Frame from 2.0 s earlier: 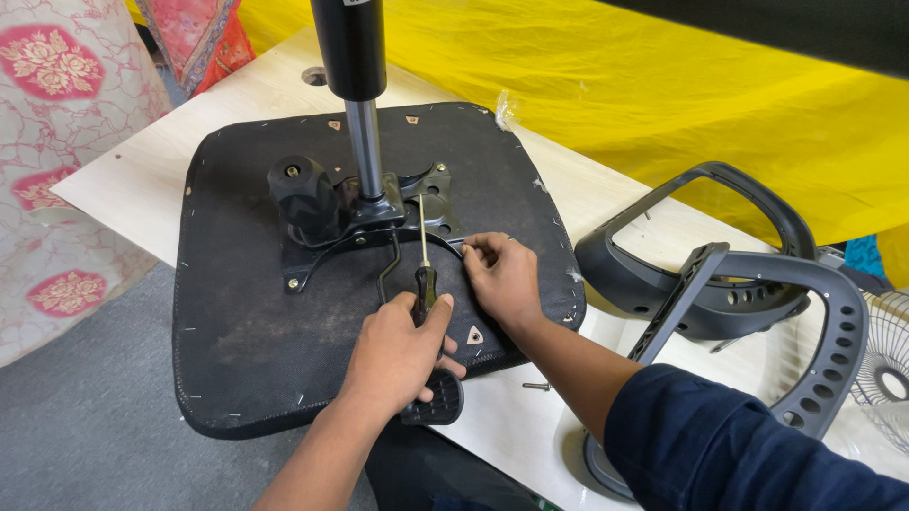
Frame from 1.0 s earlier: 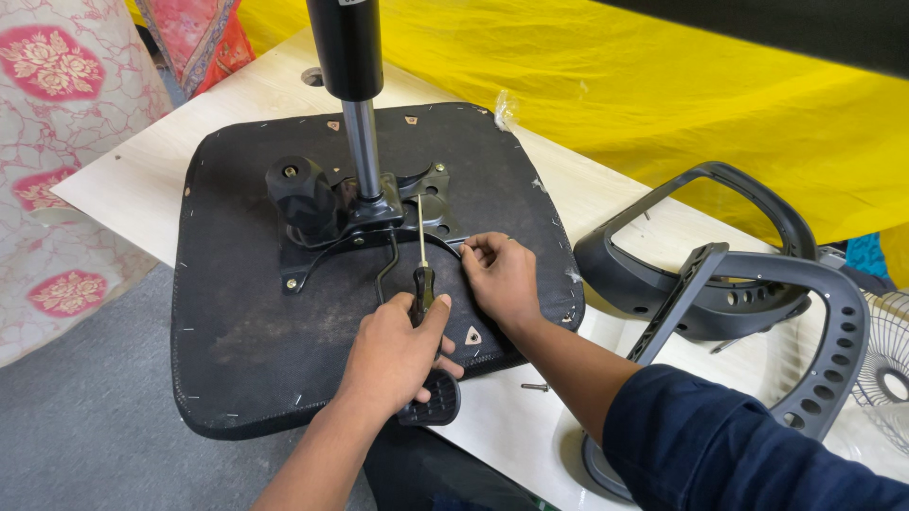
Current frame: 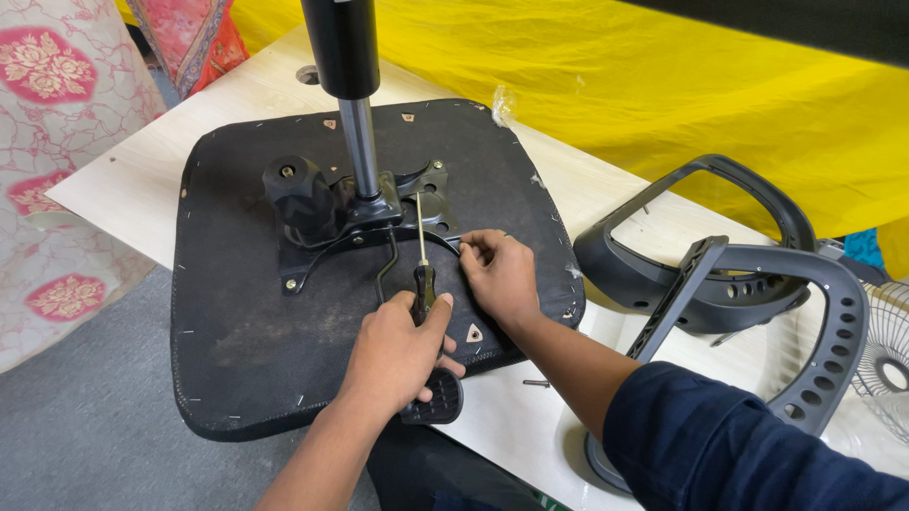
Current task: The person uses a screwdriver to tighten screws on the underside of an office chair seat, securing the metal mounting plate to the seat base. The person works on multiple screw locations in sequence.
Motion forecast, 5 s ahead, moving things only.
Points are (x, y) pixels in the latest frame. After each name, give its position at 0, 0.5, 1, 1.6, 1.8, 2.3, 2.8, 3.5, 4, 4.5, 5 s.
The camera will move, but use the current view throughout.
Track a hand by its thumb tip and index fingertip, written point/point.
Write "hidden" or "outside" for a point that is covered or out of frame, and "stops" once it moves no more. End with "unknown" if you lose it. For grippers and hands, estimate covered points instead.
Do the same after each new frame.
black-handled screwdriver: (423, 271) (424, 271) (425, 270) (424, 271) (426, 270) (424, 271) (424, 271) (422, 272) (428, 272) (443, 279) (492, 277)
left hand: (450, 297)/(438, 324) (450, 298)/(439, 323) (450, 298)/(437, 324) (451, 297)/(438, 324) (451, 299)/(437, 323) (450, 299)/(437, 324) (449, 298)/(437, 322) (448, 300)/(436, 324) (447, 307)/(434, 329) (445, 282)/(473, 318) (429, 271)/(449, 300)
right hand: (463, 247)/(465, 238) (465, 248)/(470, 236) (466, 247)/(468, 240) (466, 246)/(468, 239) (464, 246)/(470, 241) (465, 246)/(467, 238) (465, 246)/(470, 242) (481, 248)/(474, 247) (468, 336)/(431, 280) (470, 347)/(449, 269) (472, 297)/(486, 249)

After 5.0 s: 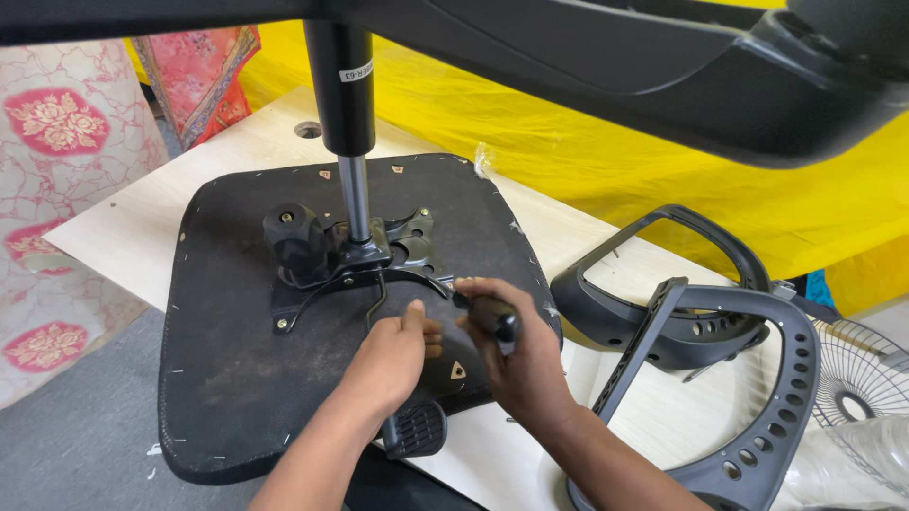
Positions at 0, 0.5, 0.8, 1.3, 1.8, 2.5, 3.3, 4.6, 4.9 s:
black-handled screwdriver: (479, 308) (523, 255) (516, 249) (504, 233) (488, 224) (464, 204) stops
left hand: (420, 303)/(438, 331) (434, 312)/(438, 280) (439, 326)/(440, 299) (444, 340)/(441, 295) (447, 343)/(440, 295) (444, 341)/(442, 295) (442, 345)/(437, 286) stops
right hand: (460, 327)/(473, 282) (527, 257)/(575, 202) (516, 254)/(553, 196) (507, 234)/(548, 171) (484, 215)/(512, 152) (461, 172)/(463, 121) (468, 159)/(458, 126) (470, 172)/(459, 121) (470, 156)/(459, 116)

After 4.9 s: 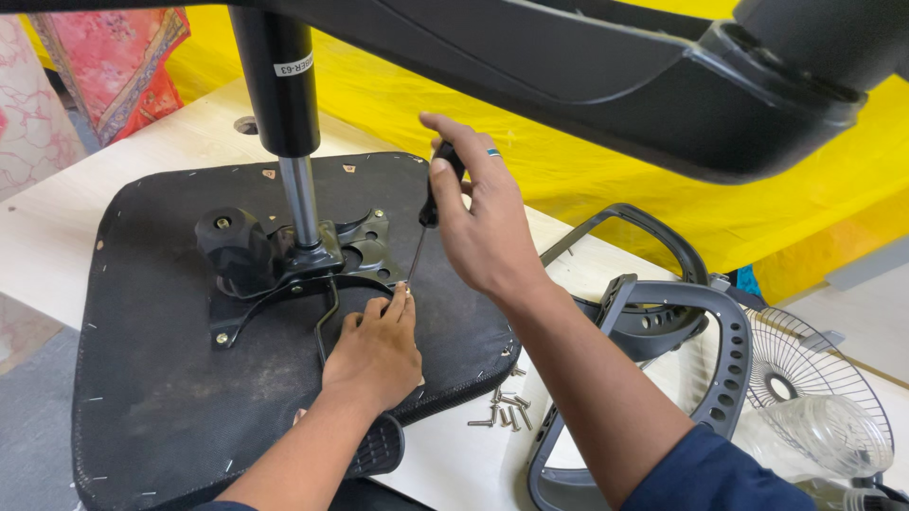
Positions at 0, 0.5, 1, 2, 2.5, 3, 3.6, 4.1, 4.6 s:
right hand: (437, 161)/(425, 118) (452, 160)/(441, 119) (434, 190)/(427, 157) (448, 159)/(436, 121) (430, 162)/(415, 120) (424, 163)/(403, 109) (414, 174)/(406, 135) (426, 173)/(419, 137) (454, 159)/(433, 113)

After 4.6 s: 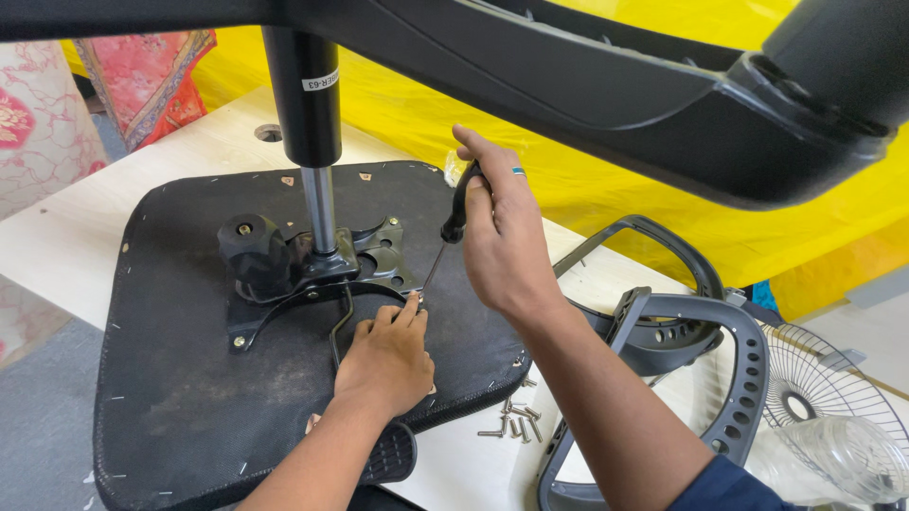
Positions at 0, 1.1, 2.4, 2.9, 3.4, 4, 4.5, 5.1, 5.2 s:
right hand: (472, 173)/(453, 127) (474, 185)/(465, 165) (450, 194)/(434, 172) (462, 192)/(444, 142) (458, 188)/(448, 143) (445, 180)/(444, 141) (452, 164)/(445, 136) (445, 170)/(442, 112) (439, 174)/(435, 125)

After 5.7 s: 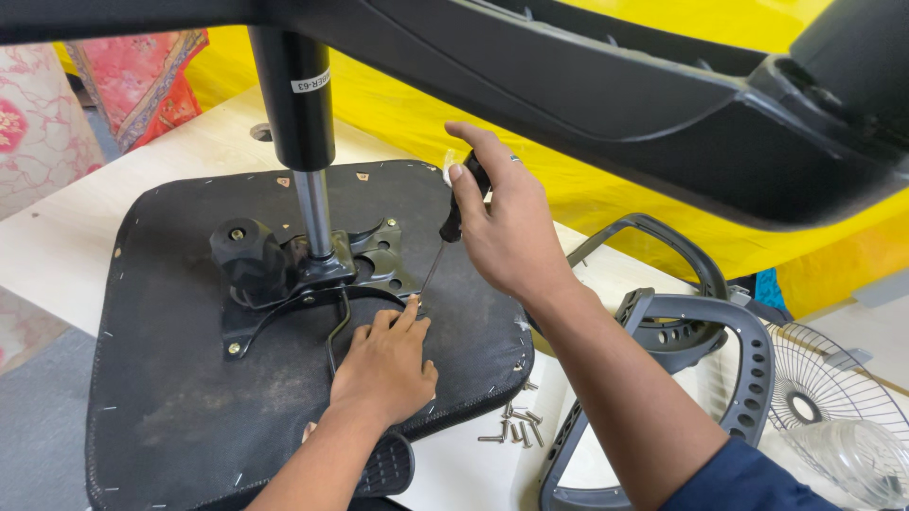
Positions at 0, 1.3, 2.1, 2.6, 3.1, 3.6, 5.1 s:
black-handled screwdriver: (450, 227) (432, 250) (420, 246) (432, 242) (432, 242) (424, 244) (442, 240)
right hand: (454, 172)/(455, 127) (425, 208)/(422, 157) (408, 200)/(401, 156) (441, 198)/(440, 146) (433, 201)/(425, 147) (414, 203)/(401, 168) (459, 189)/(444, 148)

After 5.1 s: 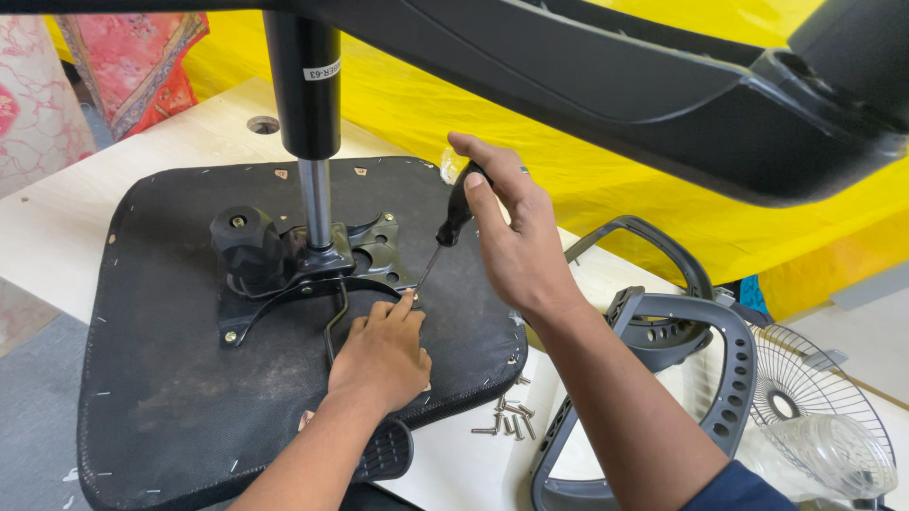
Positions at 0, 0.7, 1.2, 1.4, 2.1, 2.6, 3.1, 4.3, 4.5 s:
black-handled screwdriver: (449, 230) (417, 248) (433, 238) (431, 238) (440, 231) (447, 232) (430, 227) (448, 228) (442, 232)
right hand: (467, 180)/(452, 139) (408, 219)/(402, 178) (446, 192)/(432, 151) (435, 197)/(423, 162) (455, 185)/(434, 140) (461, 193)/(447, 142) (435, 178)/(421, 148) (463, 176)/(448, 127) (445, 188)/(433, 146)

